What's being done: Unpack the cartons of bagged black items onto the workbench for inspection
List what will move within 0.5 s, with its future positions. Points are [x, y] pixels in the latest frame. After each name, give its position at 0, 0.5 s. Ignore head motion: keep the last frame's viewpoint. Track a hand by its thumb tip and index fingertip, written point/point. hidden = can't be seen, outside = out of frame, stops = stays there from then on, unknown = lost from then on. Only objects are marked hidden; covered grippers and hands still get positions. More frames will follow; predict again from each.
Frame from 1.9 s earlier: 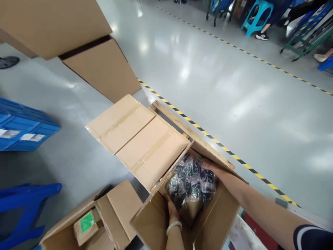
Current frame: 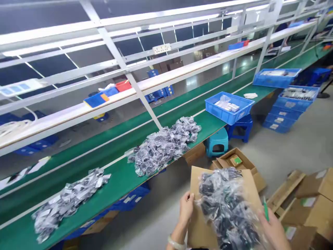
green utility knife: [266, 210] [163, 167]
cardboard divider sheet: [225, 212] [145, 190]
bunch of bagged black items: [228, 207] [140, 185]
left hand: [196, 192]/[197, 195] [115, 186]/[120, 188]
right hand: [259, 209]/[257, 207] [157, 171]/[159, 171]

